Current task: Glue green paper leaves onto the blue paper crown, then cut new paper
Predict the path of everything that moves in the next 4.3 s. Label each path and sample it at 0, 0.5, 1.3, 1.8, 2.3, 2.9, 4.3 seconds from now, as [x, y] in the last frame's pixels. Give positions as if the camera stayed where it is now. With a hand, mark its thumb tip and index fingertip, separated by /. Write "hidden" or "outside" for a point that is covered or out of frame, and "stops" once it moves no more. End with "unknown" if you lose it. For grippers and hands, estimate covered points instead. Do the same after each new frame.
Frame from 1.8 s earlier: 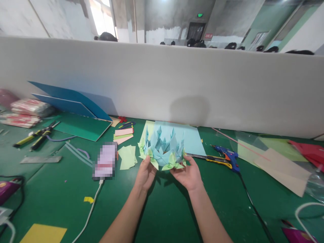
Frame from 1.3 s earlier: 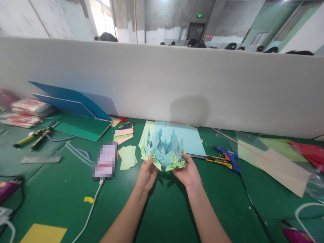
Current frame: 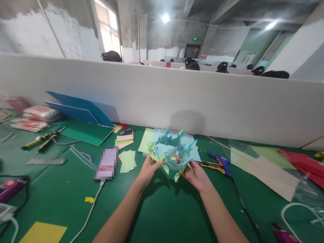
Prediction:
blue paper crown with green leaves: [172, 153] [160, 136] stops
light blue paper sheet: [182, 140] [182, 140] [177, 142] [170, 140] [161, 233] [168, 239] [172, 220]
left hand: [162, 158]/[158, 150] [147, 162]/[144, 161] [156, 173]/[153, 170] [156, 167]/[155, 166] unknown
right hand: [183, 155]/[180, 155] [183, 153]/[184, 148] [181, 150]/[177, 153] [191, 136]/[185, 136] [195, 206]/[187, 211] [192, 191]/[182, 191] [186, 203]/[186, 208]

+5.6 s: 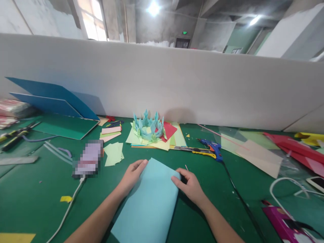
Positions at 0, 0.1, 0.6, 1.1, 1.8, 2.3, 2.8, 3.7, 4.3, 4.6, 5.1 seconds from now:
light blue paper sheet: [149, 201] [150, 200] [157, 196] [157, 191] [162, 194] [158, 190] [161, 184] [163, 179] [157, 174] stops
left hand: [150, 162]/[149, 168] [152, 164]/[150, 169] [150, 162]/[145, 160] [148, 161]/[140, 156] [148, 166]/[150, 162] [146, 161]/[147, 159] [149, 167]/[149, 155] [150, 165]/[146, 164] [144, 161]/[141, 162] [144, 160]/[140, 163] [141, 163]/[143, 164]
right hand: [172, 177]/[177, 182] [172, 175]/[176, 178] [171, 175]/[175, 158] [167, 172]/[174, 156] [173, 163]/[173, 162] [170, 166]/[170, 166] [169, 168]/[172, 163] [173, 166]/[172, 167] [169, 169]/[171, 165] [168, 171]/[173, 163] [167, 174]/[174, 170]

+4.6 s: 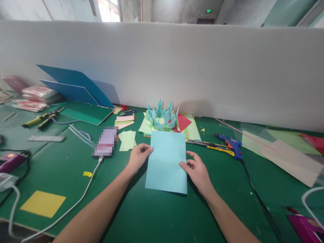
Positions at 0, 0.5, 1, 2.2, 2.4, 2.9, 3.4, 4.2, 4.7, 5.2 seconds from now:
light blue paper sheet: [168, 162] [166, 162] [160, 165] [160, 167] [158, 168] [157, 170] [156, 170] [153, 177] [152, 178] [147, 172]
yellow utility knife: [215, 147] [215, 147] [215, 147] [215, 147] [215, 147] [215, 147] [215, 147] [215, 147] [215, 147] [208, 145]
left hand: [155, 148]/[151, 150] [152, 151]/[153, 151] [149, 151]/[151, 151] [144, 160]/[149, 161] [142, 163]/[146, 165] [152, 160]/[157, 161] [167, 169]/[177, 163] [169, 156]/[170, 148] [165, 159]/[165, 154] [173, 179]/[167, 157]
right hand: [179, 161]/[184, 154] [178, 164]/[185, 161] [173, 167]/[170, 166] [171, 173]/[167, 164] [168, 195]/[163, 168] [172, 212]/[163, 170] [170, 216]/[164, 176] [171, 217]/[164, 180] [201, 153]/[196, 146] [208, 147]/[202, 142]

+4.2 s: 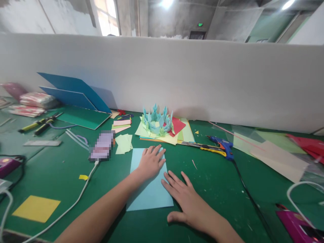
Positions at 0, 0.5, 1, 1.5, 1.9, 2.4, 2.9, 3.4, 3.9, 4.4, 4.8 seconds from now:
light blue paper sheet: [149, 179] [148, 180] [143, 174] stops
yellow utility knife: [208, 148] [208, 148] [201, 147] [191, 174] [185, 171] [188, 183] [187, 180] [185, 175] [185, 177] [188, 175] [183, 171]
left hand: [164, 158]/[165, 150] [160, 161]/[161, 156] [168, 180]/[163, 159] [161, 198]/[163, 165] [157, 181]/[154, 184] [159, 175]/[156, 182] [161, 175]/[158, 179] [158, 169]/[163, 164] [160, 172]/[164, 162] [160, 171]/[158, 158] [160, 172]/[157, 157]
right hand: [166, 217]/[160, 181] [195, 154]/[190, 148] [202, 149]/[196, 144] [188, 162]/[181, 159] [184, 180]/[179, 162] [196, 188]/[189, 184] [191, 182]/[181, 178] [184, 179]/[179, 176] [184, 183]/[179, 180] [186, 180]/[181, 178] [181, 174]/[176, 172]

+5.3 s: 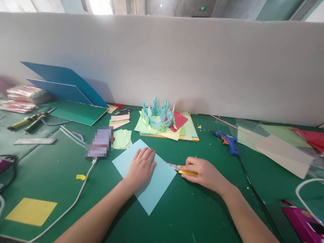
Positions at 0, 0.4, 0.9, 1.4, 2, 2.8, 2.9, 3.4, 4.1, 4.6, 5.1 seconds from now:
light blue paper sheet: [145, 175] [144, 175] [144, 175] [144, 175] [144, 175] [155, 171] [157, 167] [164, 162] [163, 170] [162, 164] [166, 167]
yellow utility knife: [184, 171] [178, 166] [166, 155] [154, 146] [191, 154] [202, 153] stops
left hand: [155, 162]/[156, 154] [154, 163]/[153, 151] [155, 163]/[150, 149] [155, 163]/[150, 150] [147, 155]/[139, 142] [139, 146]/[139, 146] [136, 143]/[134, 144] [143, 148]/[138, 149] [154, 155]/[151, 147] [156, 156]/[151, 151] [160, 162]/[154, 150]
right hand: [183, 173]/[177, 170] [176, 166]/[171, 166] [164, 156]/[161, 154] [154, 148]/[153, 147] [191, 154]/[187, 152] [167, 171]/[166, 151] [172, 164]/[174, 146] [193, 147]/[191, 142] [176, 160]/[166, 151] [171, 165]/[176, 142] [169, 163]/[166, 160]

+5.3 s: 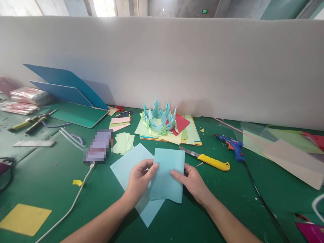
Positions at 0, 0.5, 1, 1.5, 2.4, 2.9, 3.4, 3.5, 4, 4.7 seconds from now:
left hand: [160, 165]/[157, 167] [160, 165]/[156, 167] [160, 165]/[156, 167] [159, 165]/[157, 168] [150, 163]/[155, 163] [150, 165]/[154, 166] stops
right hand: [171, 171]/[168, 166] [172, 172]/[168, 166] [172, 172]/[168, 167] [172, 172]/[169, 167] [170, 169]/[171, 156] [168, 172]/[162, 168] [166, 172]/[163, 160] [166, 172]/[164, 159] [173, 190]/[167, 166] [173, 184]/[175, 186]

